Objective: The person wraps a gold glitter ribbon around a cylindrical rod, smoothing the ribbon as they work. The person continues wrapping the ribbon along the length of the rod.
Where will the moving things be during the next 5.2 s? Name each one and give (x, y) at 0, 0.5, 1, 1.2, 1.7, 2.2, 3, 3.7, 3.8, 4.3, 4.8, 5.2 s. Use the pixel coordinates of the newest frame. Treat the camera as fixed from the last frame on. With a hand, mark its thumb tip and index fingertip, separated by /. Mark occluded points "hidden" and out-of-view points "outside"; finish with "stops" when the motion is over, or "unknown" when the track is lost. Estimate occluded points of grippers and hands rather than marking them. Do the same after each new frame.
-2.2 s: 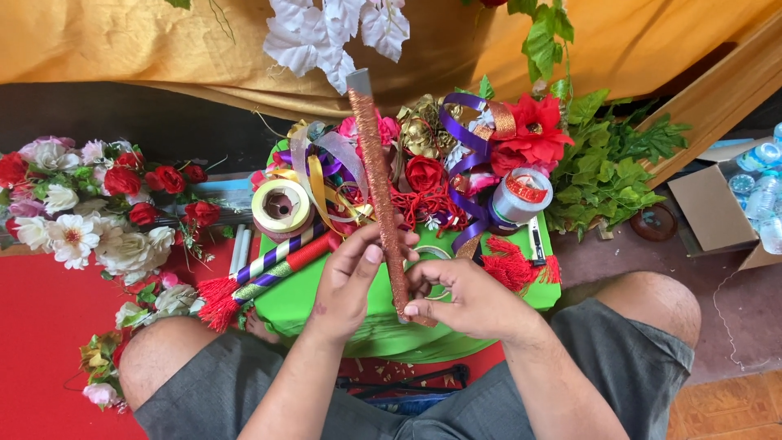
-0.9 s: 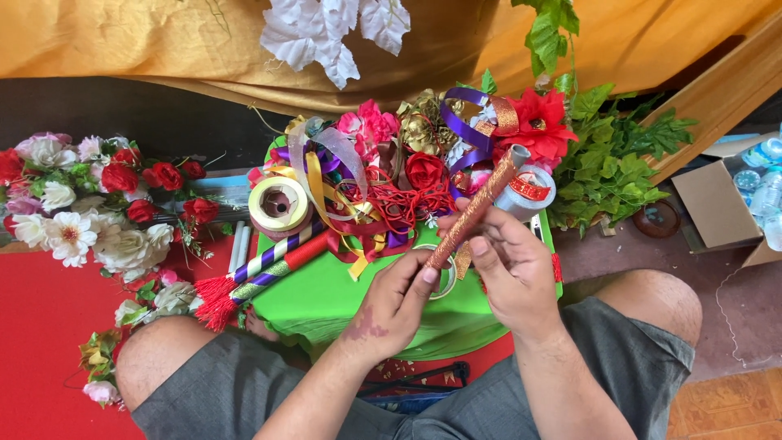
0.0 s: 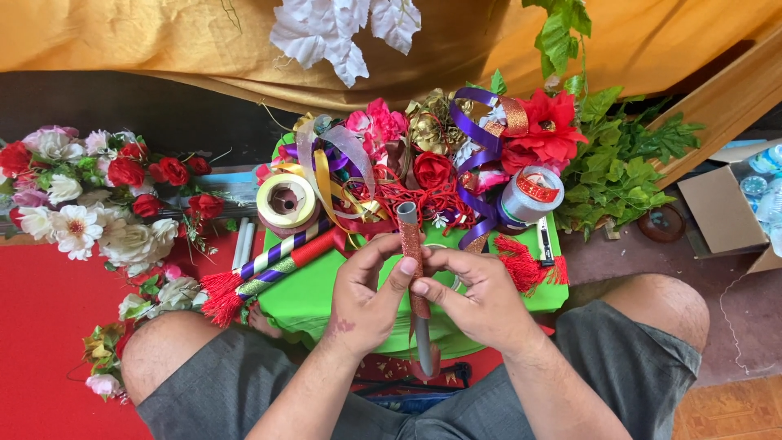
gray cylindrical rod: (417, 284) (415, 271) (410, 251) (406, 253) (327, 232) (388, 270) (448, 269) (455, 263) (451, 266) (479, 284) (441, 300) (439, 271)
copper-gold glitter ribbon: (415, 279) (413, 263) (399, 243) (393, 242) (332, 247) (379, 305) (446, 271) (424, 273) (407, 280) (416, 255) (413, 265) (426, 250)
left hand: (413, 261)/(418, 241) (408, 257)/(418, 238) (395, 245)/(404, 223) (391, 244)/(395, 221) (279, 230)/(285, 205) (386, 259)/(402, 235) (429, 273)/(437, 251) (404, 256)/(404, 236) (389, 252)/(405, 241) (369, 241)/(361, 213) (448, 290)/(448, 281) (438, 282)/(434, 268)
right hand: (415, 283)/(408, 275) (415, 283)/(421, 260) (419, 265)/(431, 262) (405, 279)/(418, 274) (405, 331)/(447, 323) (441, 292)/(444, 270) (465, 258)/(460, 243) (471, 250)/(467, 234) (481, 245)/(474, 226) (519, 258)/(512, 236) (461, 269)/(455, 255) (459, 268)/(486, 261)

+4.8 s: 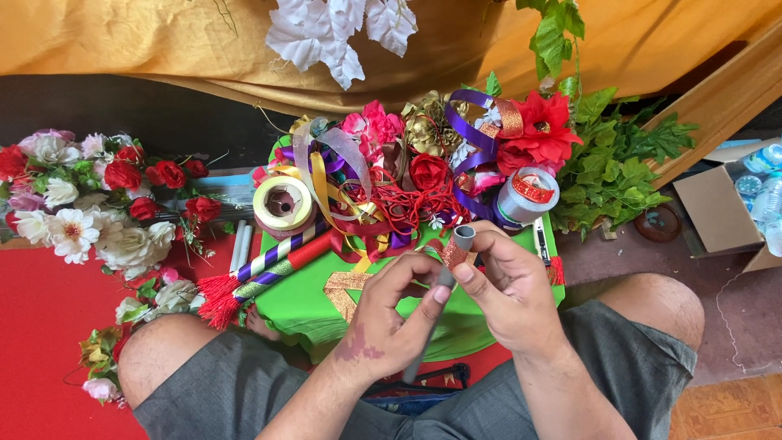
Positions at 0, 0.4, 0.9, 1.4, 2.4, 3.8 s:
gray cylindrical rod: (437, 297) (435, 269) (425, 260) (434, 268) (428, 273) (414, 306)
copper-gold glitter ribbon: (409, 263) (422, 248) (457, 252) (458, 265) (440, 265) (427, 278)
left hand: (444, 288)/(444, 278) (435, 279)/(430, 266) (425, 273)/(416, 258) (430, 280)/(432, 274) (416, 280)/(431, 300) (404, 285)/(432, 312)
right hand: (457, 266)/(451, 253) (455, 265)/(482, 259) (464, 263)/(467, 257) (466, 261)/(471, 256) (445, 280)/(456, 277) (431, 287)/(444, 287)

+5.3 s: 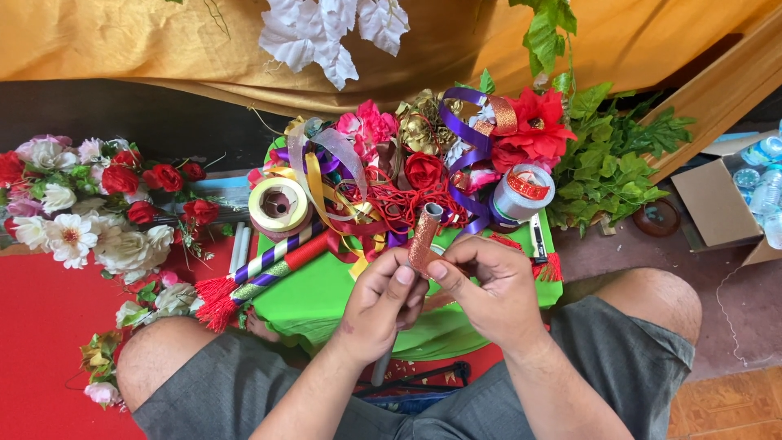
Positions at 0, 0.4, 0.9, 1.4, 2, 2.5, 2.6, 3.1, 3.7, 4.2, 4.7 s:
gray cylindrical rod: (406, 291) (406, 291) (406, 291) (407, 294) (412, 312) (427, 272) (421, 271) (401, 291) (403, 295) stops
copper-gold glitter ribbon: (422, 254) (419, 260) (421, 259) (421, 261) (428, 273) (439, 250) (432, 248) (407, 262) (410, 269) stops
left hand: (409, 271)/(432, 270) (403, 273)/(425, 285) (403, 275)/(427, 283) (401, 276)/(427, 292) (405, 285)/(437, 318) (421, 277)/(438, 289) (423, 273)/(432, 294) (394, 276)/(409, 307) (395, 282)/(410, 315) (394, 283)/(411, 318) (394, 283)/(407, 322)
right hand: (430, 266)/(441, 276) (424, 284)/(440, 287) (432, 279)/(444, 285) (431, 274)/(441, 276) (430, 288)/(439, 278) (435, 261)/(438, 258) (427, 266)/(433, 257) (419, 288)/(429, 285) (420, 304)/(429, 297) (421, 288)/(434, 292) (416, 299)/(431, 297)

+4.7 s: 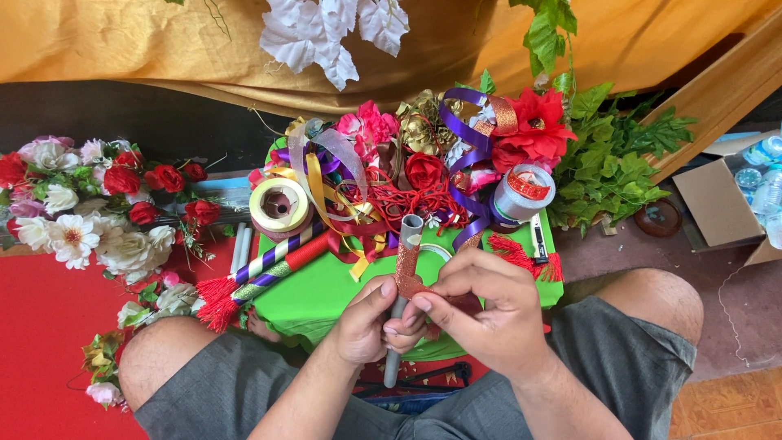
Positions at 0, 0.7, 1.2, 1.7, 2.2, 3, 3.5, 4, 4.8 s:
gray cylindrical rod: (402, 298) (403, 307) (406, 322) (409, 312) (411, 274) (409, 289) (409, 304) (414, 297) (404, 271)
copper-gold glitter ribbon: (408, 274) (410, 277) (416, 299) (423, 285) (423, 243) (414, 254) (414, 271) (424, 263) (410, 242)
left hand: (393, 284)/(407, 323) (394, 291)/(408, 335) (396, 312)/(409, 352) (404, 290)/(433, 327) (408, 262)/(425, 296) (401, 276)/(415, 319) (399, 289)/(408, 340) (407, 281)/(428, 327) (398, 265)/(412, 303)
right hand: (415, 300)/(430, 298) (417, 297)/(425, 293) (419, 312)/(423, 295) (425, 299)/(417, 292) (422, 265)/(433, 260) (423, 277)/(428, 275) (419, 292)/(426, 282) (422, 285)/(407, 274) (417, 277)/(427, 275)

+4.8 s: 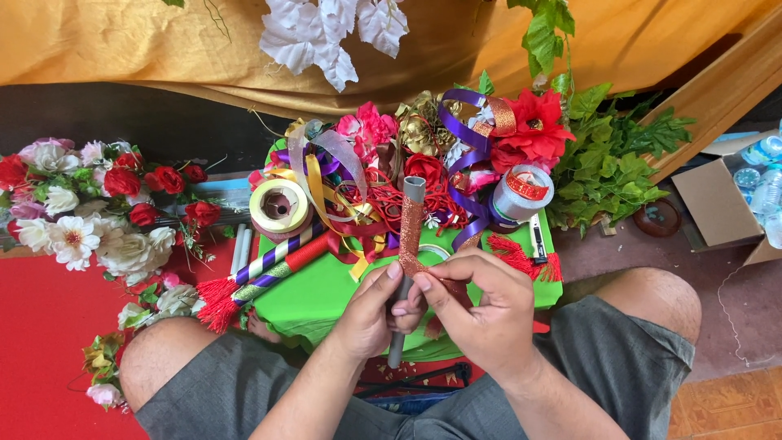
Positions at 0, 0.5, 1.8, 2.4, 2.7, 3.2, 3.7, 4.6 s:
gray cylindrical rod: (404, 271) (406, 272) (413, 311) (434, 252) (417, 252) (412, 257) (415, 260) (424, 282)
copper-gold glitter ribbon: (411, 242) (411, 244) (422, 282) (453, 227) (431, 228) (421, 232) (423, 234) (434, 246)
left hand: (399, 265)/(413, 303) (394, 266)/(415, 308) (404, 298)/(410, 360) (430, 280)/(431, 281) (411, 266)/(422, 286) (402, 264)/(423, 288) (403, 268)/(418, 300) (411, 273)/(457, 328)
right hand: (418, 276)/(428, 275) (423, 273)/(430, 271) (423, 310)/(405, 291) (437, 256)/(439, 244) (423, 262)/(436, 257) (424, 267)/(430, 269) (429, 270)/(437, 270) (428, 285)/(415, 276)

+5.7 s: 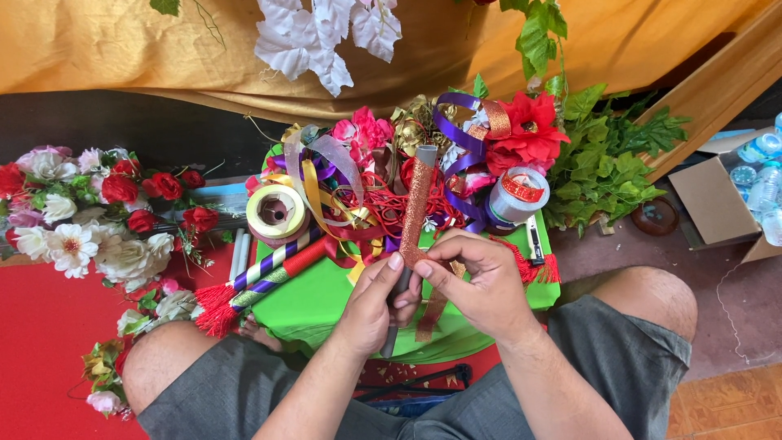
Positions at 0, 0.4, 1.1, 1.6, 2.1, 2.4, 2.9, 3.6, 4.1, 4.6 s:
gray cylindrical rod: (407, 251) (409, 252) (418, 281) (427, 240) (423, 238) (423, 234) (417, 236) (419, 236) (425, 242) (427, 245)
copper-gold glitter ribbon: (415, 218) (416, 220) (431, 251) (440, 218) (431, 216) (430, 215) (422, 220) (426, 217) (434, 221) (439, 219)
left hand: (399, 253)/(418, 289) (400, 257)/(419, 297) (407, 286)/(418, 334) (412, 263)/(431, 264) (413, 270)/(420, 258) (413, 267)/(422, 259) (406, 268)/(420, 270) (404, 269)/(412, 275) (414, 279)/(409, 277) (406, 278)/(427, 276)
right hand: (418, 266)/(425, 264) (420, 262)/(427, 260) (422, 291)/(409, 273) (422, 261)/(431, 249) (428, 260)/(433, 261) (428, 261)/(431, 264) (414, 276)/(428, 280) (420, 271)/(432, 273) (426, 268)/(433, 271) (425, 274)/(434, 271)

